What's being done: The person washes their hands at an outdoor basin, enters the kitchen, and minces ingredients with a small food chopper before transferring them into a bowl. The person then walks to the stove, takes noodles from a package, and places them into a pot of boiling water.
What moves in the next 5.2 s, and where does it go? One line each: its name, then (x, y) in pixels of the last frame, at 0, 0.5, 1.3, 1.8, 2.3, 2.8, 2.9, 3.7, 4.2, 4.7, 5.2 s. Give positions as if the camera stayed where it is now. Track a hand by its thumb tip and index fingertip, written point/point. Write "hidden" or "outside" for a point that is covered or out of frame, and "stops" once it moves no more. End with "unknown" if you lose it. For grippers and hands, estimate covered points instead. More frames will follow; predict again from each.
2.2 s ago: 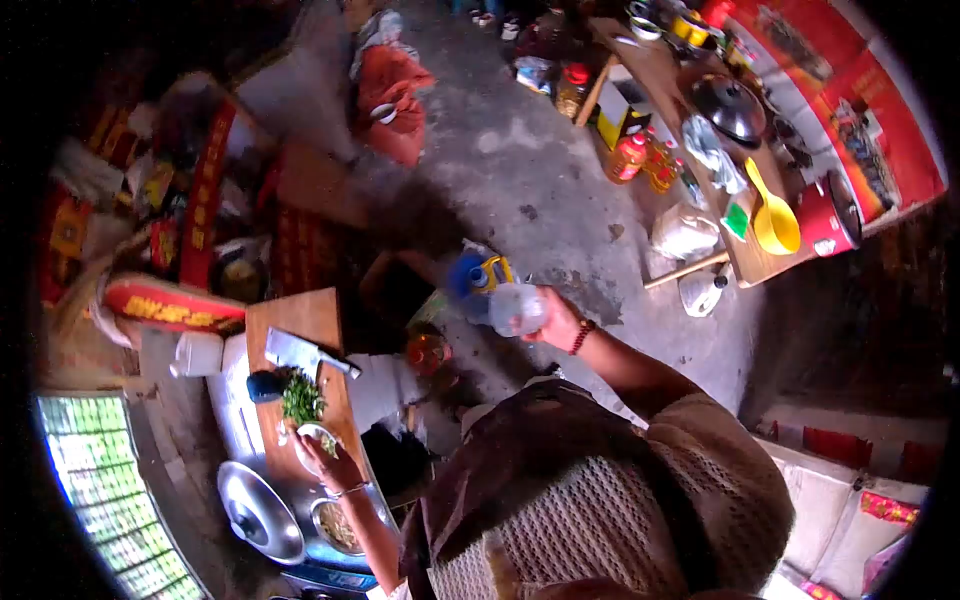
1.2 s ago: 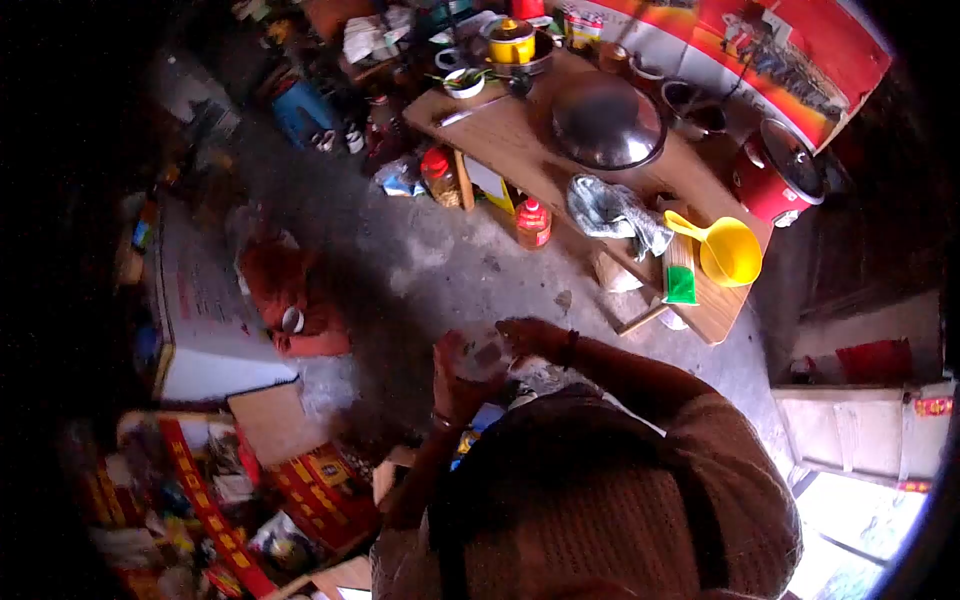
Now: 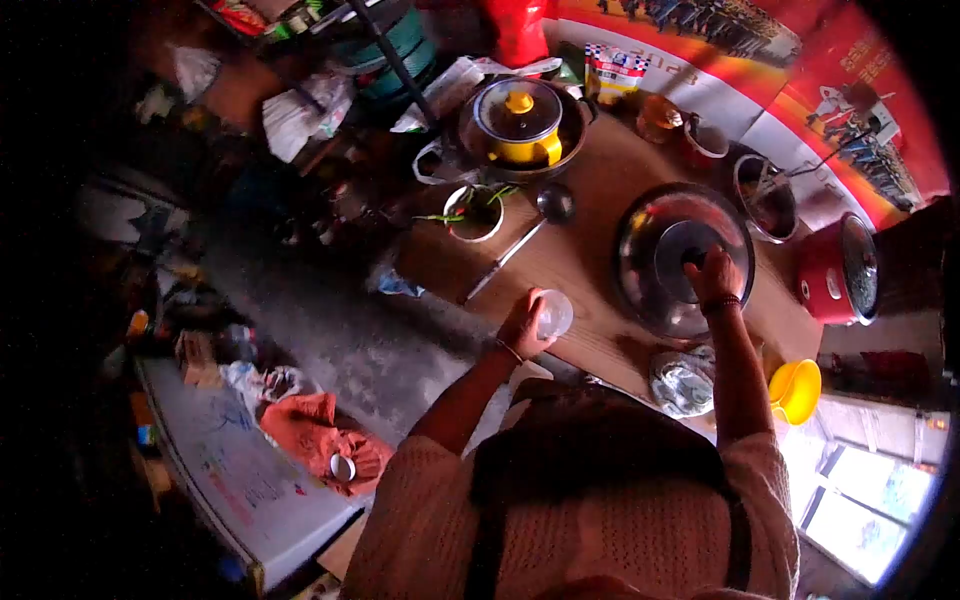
clear plastic chopper cup: (552, 313) (523, 285) stops
large steel lid with black knob: (684, 259) (675, 252) (564, 143) (580, 155) (592, 166) stops
white printed noodle package: (446, 90) (446, 90) (446, 90) (446, 90) (446, 90) (445, 92) (435, 89) (470, 183) (608, 289) (696, 333) (705, 365)
bundle of dry white noodles: hidden hidden hidden hidden hidden hidden hidden hidden (592, 192) (671, 232) (668, 271)
left hand: (552, 338)/(546, 295) (523, 313)/(517, 266) (456, 325)/(442, 297) (376, 178)/(370, 169) (433, 130)/(417, 112) (430, 128)/(427, 125) (418, 127)/(415, 124) (490, 282)/(479, 266) (540, 203)/(565, 202) (648, 264)/(648, 270) (654, 322)/(648, 319)
right hand: (690, 266)/(707, 255) (699, 243)/(716, 244) (601, 126)/(606, 138) (607, 139)/(613, 155) (613, 189)/(632, 178) (613, 270)/(633, 255) (615, 266)/(633, 255) (472, 258)/(471, 254) (591, 324)/(579, 325) (642, 358)/(636, 345) (662, 351)/(648, 351)

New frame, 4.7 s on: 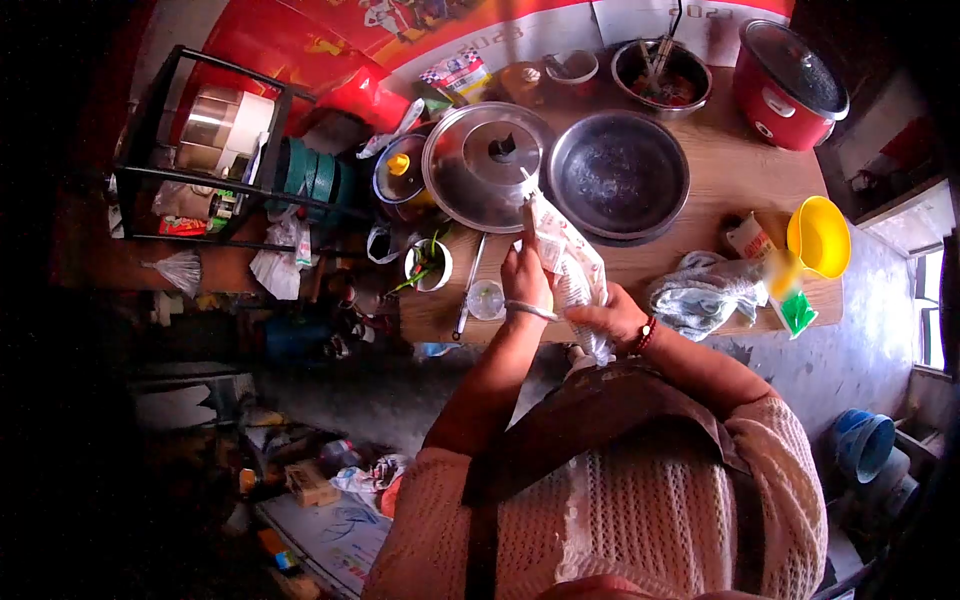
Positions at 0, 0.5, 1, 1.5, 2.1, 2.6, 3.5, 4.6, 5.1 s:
white printed noodle package: (571, 270) (594, 294) (574, 289) (549, 299) (573, 271) (567, 267) (540, 279) (551, 285) (561, 296)
bundle of dry white noodles: (530, 190) (546, 224) (541, 218) (564, 224) (619, 192) (639, 171) (624, 181) (614, 180) (614, 180)
left hand: (524, 232)/(541, 232) (562, 276)/(563, 275) (552, 275)/(561, 254) (563, 274)/(563, 256) (583, 274)/(587, 267) (571, 272)/(576, 267) (544, 285)/(548, 276) (553, 294)/(515, 266) (575, 305)/(566, 293)
right hand: (571, 313)/(567, 304) (584, 297)/(576, 304) (560, 298)/(554, 300) (578, 233)/(568, 237) (612, 159)/(606, 171) (661, 121)/(654, 132) (631, 143)/(643, 140) (784, 294)/(803, 276) (775, 295)/(789, 280)

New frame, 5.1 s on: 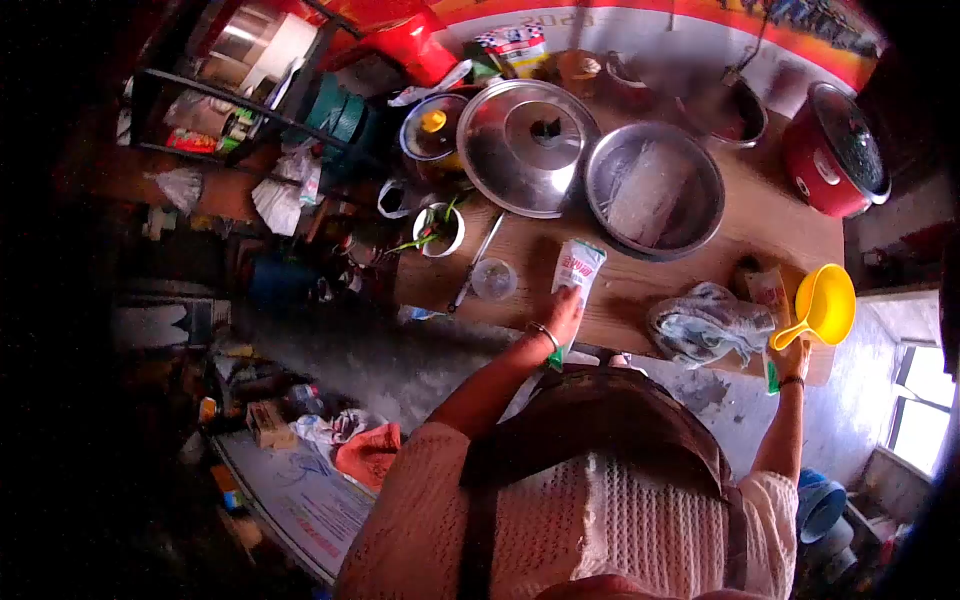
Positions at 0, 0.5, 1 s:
white printed noodle package: (571, 294) (552, 287) (544, 287)
noodle package with green end: (773, 322) (757, 405) (720, 435)
left hand: (582, 306)/(576, 293) (576, 322)/(577, 307) (574, 346)/(575, 329)
right hand: (773, 345)/(789, 335) (758, 425)/(771, 425) (727, 442)/(741, 449)

